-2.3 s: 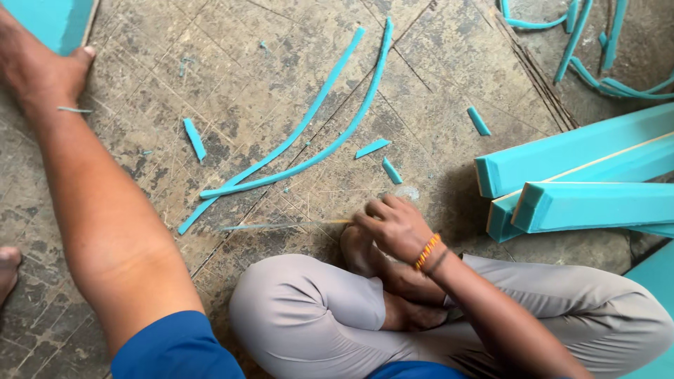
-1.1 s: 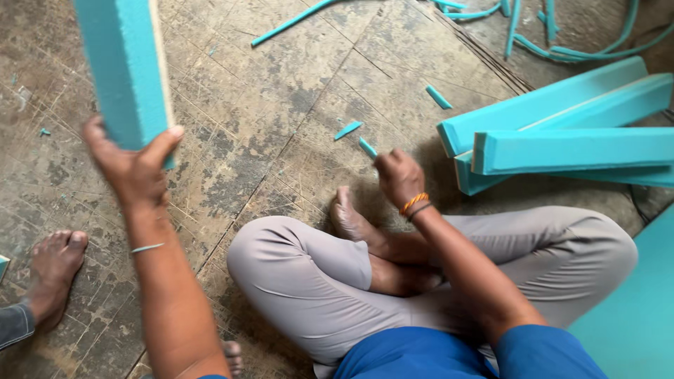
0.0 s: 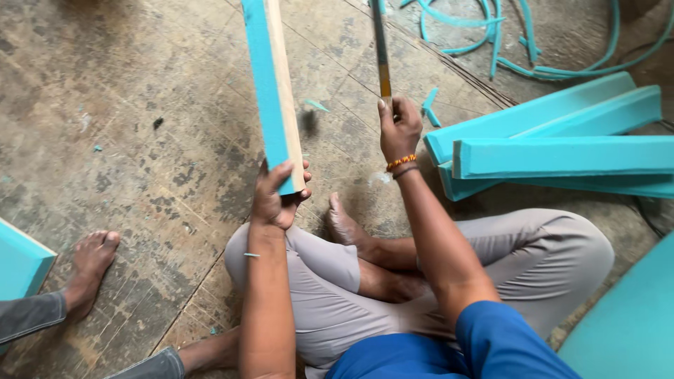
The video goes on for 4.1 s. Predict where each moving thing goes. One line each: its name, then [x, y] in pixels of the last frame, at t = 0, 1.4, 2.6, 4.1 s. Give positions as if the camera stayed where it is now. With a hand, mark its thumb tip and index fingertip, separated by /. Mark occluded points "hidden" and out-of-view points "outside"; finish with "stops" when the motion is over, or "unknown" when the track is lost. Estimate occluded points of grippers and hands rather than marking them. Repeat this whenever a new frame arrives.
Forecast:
turquoise foam-padded wooden plank: [272, 89] [358, 131] [356, 124] [354, 134]
long blade with yellow taped handle: [380, 47] [360, 34] [361, 47] [352, 96]
left hand: [291, 164]/[291, 152] [356, 219]/[335, 197] stops
right hand: [386, 101]/[392, 106] [365, 75]/[374, 60] [364, 79]/[371, 64] [358, 140]/[367, 123]

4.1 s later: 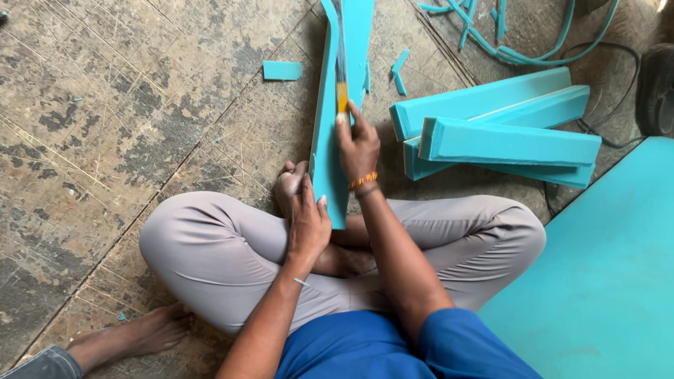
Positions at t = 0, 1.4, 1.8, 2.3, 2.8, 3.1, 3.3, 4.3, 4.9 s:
turquoise foam-padded wooden plank: [337, 105] [348, 103] [347, 102] [349, 89] [353, 86] [351, 89] [351, 89] [352, 93] [348, 75]
long blade with yellow taped handle: [341, 58] [353, 66] [346, 85] [345, 88] [346, 95] [343, 111] [342, 123] [340, 166] [448, 61]
long turquoise foam edge trimming: hidden hidden hidden hidden hidden hidden hidden [344, 151] [322, 44]
left hand: [326, 198]/[305, 173] [314, 164]/[327, 162] [314, 162]/[337, 160] [315, 148]/[344, 146] [316, 140]/[345, 138] [318, 137]/[344, 137] [317, 135]/[344, 135] [300, 129]/[348, 128] [311, 127]/[348, 126]
right hand: [341, 114]/[353, 95] [352, 123]/[364, 103] [348, 144]/[358, 124] [349, 153]/[359, 134] [350, 159]/[360, 139] [348, 183]/[359, 162] [346, 190]/[358, 168] [349, 256]/[359, 230] [430, 111]/[438, 92]

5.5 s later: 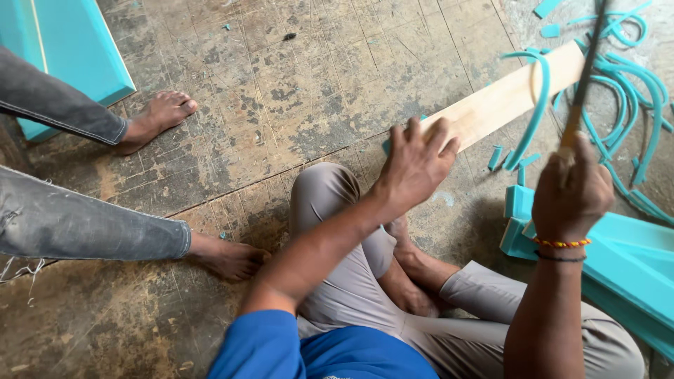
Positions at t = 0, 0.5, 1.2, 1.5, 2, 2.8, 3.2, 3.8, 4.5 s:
turquoise foam-padded wooden plank: [495, 103] [461, 105] [399, 110] [407, 117] [473, 133] [501, 137] [495, 134] [489, 128] [494, 128]
long blade with yellow taped handle: [587, 74] [517, 87] [512, 133] [510, 146] [559, 143] [428, 111] [421, 88] [413, 94] [403, 160]
long turquoise foam edge trimming: [541, 100] [499, 120] [522, 97] [537, 107] [570, 155] stops
left hand: [432, 162]/[447, 138] [409, 150]/[414, 133] [320, 113]/[333, 102] [328, 117]/[339, 105] [392, 135]/[400, 129] [392, 103]/[427, 114] [390, 101]/[423, 108] [386, 98]/[425, 102] [379, 98]/[419, 105]
right hand: [554, 163]/[565, 145] [515, 160]/[523, 144] [488, 196]/[509, 181] [500, 191]/[510, 177] [531, 198]/[537, 185] [422, 199]/[438, 176] [418, 173]/[431, 151] [417, 192]/[431, 170] [410, 242]/[422, 220]

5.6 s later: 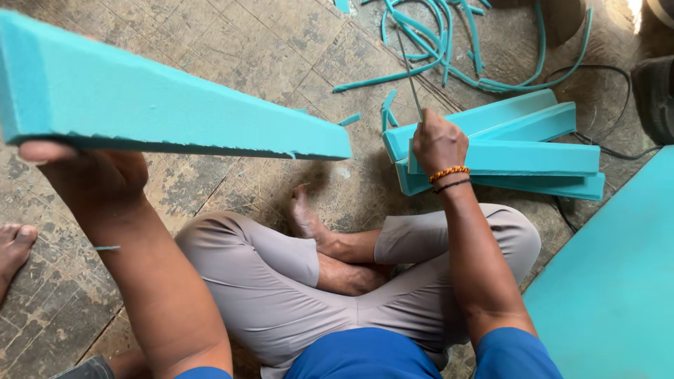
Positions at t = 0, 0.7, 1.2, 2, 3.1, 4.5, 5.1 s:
turquoise foam-padded wooden plank: [179, 107] [258, 128] [325, 164] [346, 188] [346, 184] [330, 155] [333, 159]
long blade with yellow taped handle: [410, 72] [304, 45] [304, 50] [298, 74] [302, 91] [316, 78] [311, 74]
left hand: outside/[100, 91] [88, 4]/[201, 7] [254, 37]/[302, 55] [304, 123]/[330, 122] [305, 122]/[328, 118] [304, 155]/[332, 155] [317, 182]/[335, 184]
right hand: [421, 124]/[423, 120] [341, 157]/[348, 137] [325, 136]/[332, 123] [317, 124]/[321, 103] [322, 141]/[324, 121] [336, 121]/[341, 106] [327, 116]/[332, 100]

